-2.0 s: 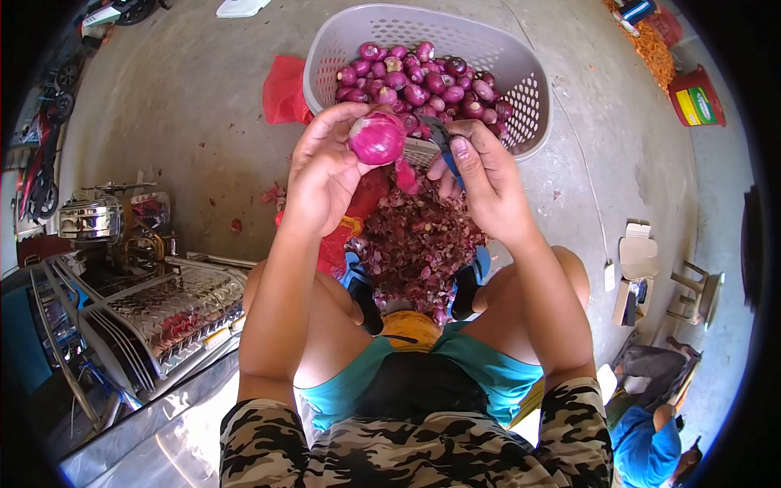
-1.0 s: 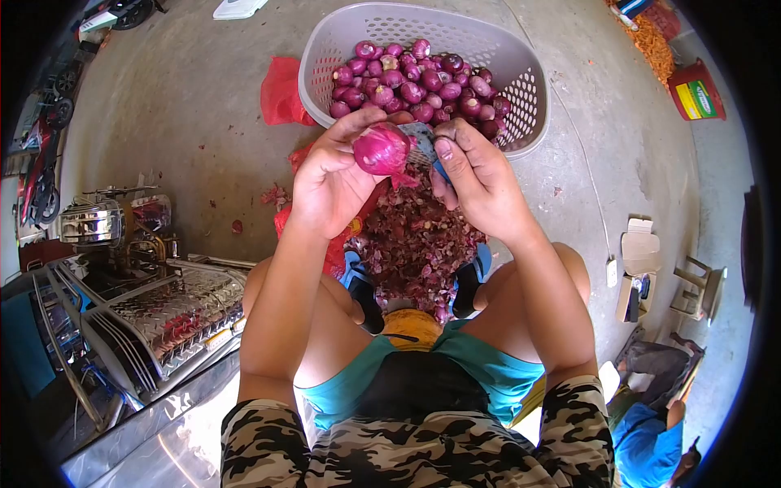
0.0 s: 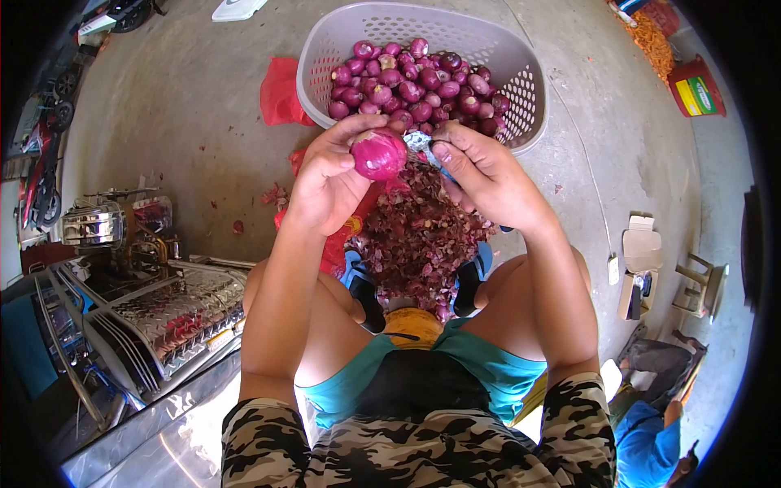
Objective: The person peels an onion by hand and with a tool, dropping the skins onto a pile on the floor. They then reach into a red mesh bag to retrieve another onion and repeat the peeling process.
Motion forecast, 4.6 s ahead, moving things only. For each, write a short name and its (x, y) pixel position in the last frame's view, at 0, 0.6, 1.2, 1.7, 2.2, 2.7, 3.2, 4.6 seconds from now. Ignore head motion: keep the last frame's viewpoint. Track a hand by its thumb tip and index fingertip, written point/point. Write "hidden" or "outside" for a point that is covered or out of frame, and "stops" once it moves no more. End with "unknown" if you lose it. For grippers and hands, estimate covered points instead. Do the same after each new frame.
shiny peeled red onion: (378, 154) (371, 137) (365, 129) (359, 134) (365, 133) (362, 130) (365, 137) (398, 143)
blue utility knife: (441, 166) (430, 191) (421, 198) (421, 193) (439, 161) (430, 157) (429, 158) (444, 174)
left hand: (346, 160)/(381, 115) (340, 152)/(353, 101) (332, 144)/(348, 95) (320, 144)/(352, 99) (352, 155)/(351, 104) (359, 153)/(349, 107) (366, 157)/(360, 113) (392, 171)/(396, 126)
right hand: (436, 150)/(436, 163) (422, 147)/(407, 158) (416, 146)/(401, 166) (410, 149)/(405, 171) (423, 147)/(410, 120) (417, 156)/(399, 118) (416, 156)/(401, 119) (430, 133)/(415, 111)

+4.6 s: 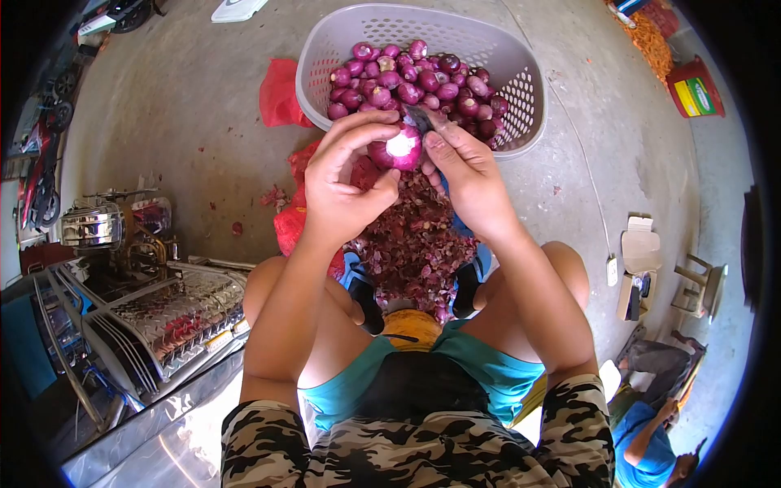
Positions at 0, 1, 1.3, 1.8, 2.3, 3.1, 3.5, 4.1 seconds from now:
blue utility knife: (443, 176) (439, 160) (436, 161) (437, 158) (437, 161) (437, 159) (439, 158) (462, 179)
left hand: (391, 174)/(394, 128) (381, 175)/(386, 131) (380, 179)/(386, 132) (384, 175)/(385, 135) (411, 178)/(392, 126) (406, 181)/(395, 129) (408, 177)/(389, 124) (408, 181)/(379, 121)
right hand: (429, 136)/(414, 113) (432, 153)/(422, 110) (429, 158)/(413, 119) (428, 140)/(409, 118) (427, 148)/(407, 120) (429, 158)/(411, 126) (430, 146)/(410, 122) (446, 123)/(424, 101)

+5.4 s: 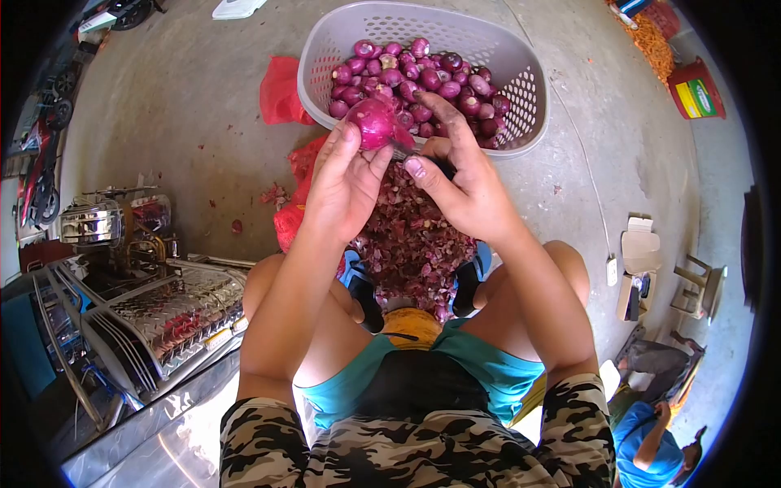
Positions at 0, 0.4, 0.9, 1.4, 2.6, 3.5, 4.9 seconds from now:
shiny peeled red onion: (371, 124) (381, 129) (388, 135) (375, 131) (392, 138) (393, 140) hidden
blue utility knife: (430, 162) (427, 160) (434, 160) (450, 173) (445, 168) (443, 161) (441, 181)
left hand: (348, 125)/(359, 108) (388, 154)/(358, 110) (397, 165)/(360, 114) (360, 140)/(363, 99) (379, 159)/(376, 103) (376, 160)/(375, 105) (271, 203)/(270, 200)
right hand: (409, 164)/(426, 100) (411, 151)/(419, 105) (421, 144)/(408, 119) (447, 124)/(429, 121) (416, 139)/(399, 136) (422, 152)/(414, 159) (452, 192)/(450, 180)

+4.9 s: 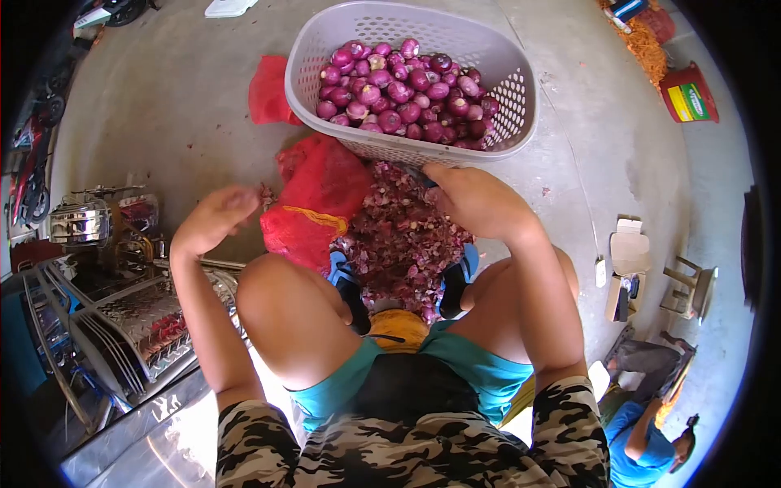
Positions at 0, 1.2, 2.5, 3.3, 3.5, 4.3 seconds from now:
blue utility knife: (427, 182) (457, 161) (413, 192) (414, 191) (423, 194) (412, 197)
left hand: (256, 203)/(256, 201) (317, 217)/(310, 220) (318, 194)/(312, 193) (336, 166)/(334, 170) (337, 168)/(337, 172) (345, 169)/(345, 171)
right hand: (439, 194)/(437, 181) (498, 95)/(414, 112) (420, 206)/(425, 189) (422, 204)/(418, 185) (430, 204)/(426, 188) (414, 210)/(416, 190)

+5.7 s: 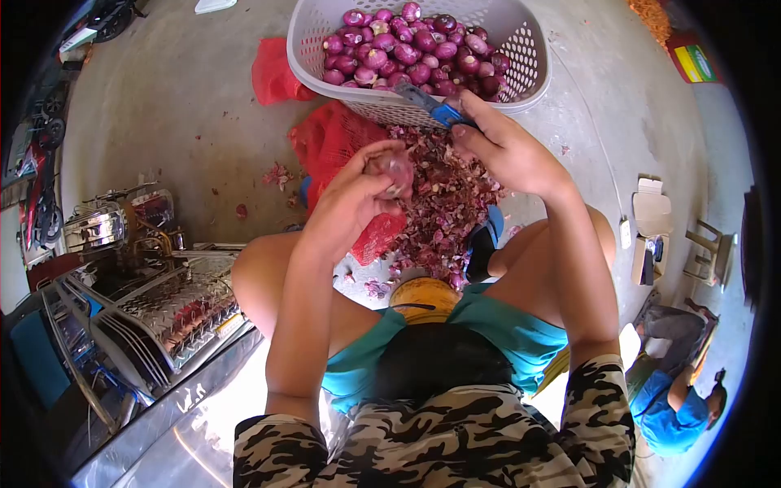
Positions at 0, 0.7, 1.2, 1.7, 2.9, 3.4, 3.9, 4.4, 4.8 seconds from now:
blue utility knife: (447, 115) (487, 94) (503, 108) (489, 99) (491, 116) (486, 112) (482, 131) (481, 139) (488, 120)
red onion with dry papery skin: (389, 174) (450, 95) (467, 107) (448, 100) (452, 114) (456, 99) (429, 90) (417, 90) (417, 90)
left hand: (387, 176)/(399, 147) (427, 84)/(447, 71) (439, 93)/(465, 86) (415, 86)/(446, 82) (432, 112)/(448, 90) (443, 110)/(438, 65) (426, 89)/(417, 60) (407, 81)/(403, 72) (412, 80)/(398, 71)
right hand: (458, 136)/(449, 111) (462, 109)/(472, 95) (478, 123)/(486, 110) (458, 116)/(466, 101) (465, 127)/(477, 130) (475, 107)/(461, 126) (466, 143)/(472, 150) (473, 144)/(487, 146) (484, 130)/(488, 128)

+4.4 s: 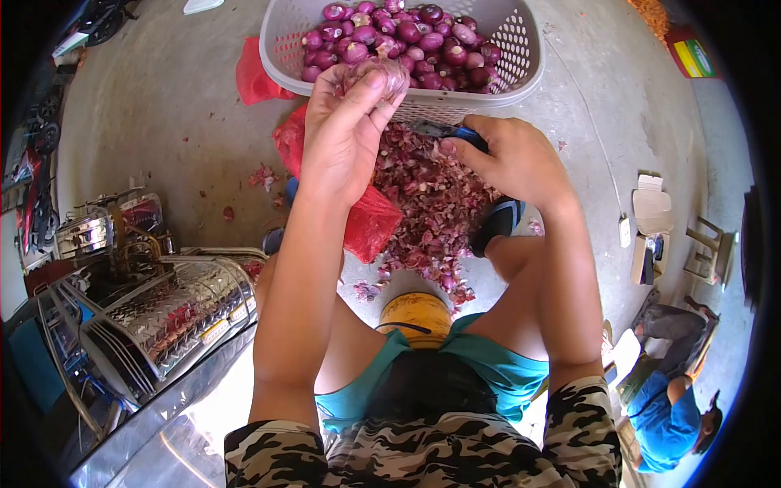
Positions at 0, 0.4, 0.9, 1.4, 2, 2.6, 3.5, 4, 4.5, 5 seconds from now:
blue utility knife: (461, 134) (466, 112) (437, 124) (454, 118) (462, 130) (473, 163) (474, 157) (467, 154) (448, 135) (442, 133)
red onion with dry papery skin: (379, 82) (377, 81) (376, 78) (376, 76) (411, 98) (411, 95) (411, 101) (381, 82) (371, 83) (398, 97)
left hand: (365, 72)/(365, 62) (370, 70)/(354, 61) (364, 72)/(358, 64) (369, 69)/(347, 63) (439, 120)/(415, 82) (443, 129)/(395, 91) (440, 130)/(408, 103) (393, 87)/(346, 70) (344, 67)/(357, 56) (406, 92)/(400, 71)
right hand: (450, 140)/(469, 142) (461, 123)/(467, 121) (435, 134)/(446, 129) (446, 134)/(458, 133) (458, 102)/(459, 89) (451, 108)/(442, 98) (458, 103)/(444, 98) (445, 122)/(436, 107) (438, 146)/(452, 132) (438, 112)/(435, 90)

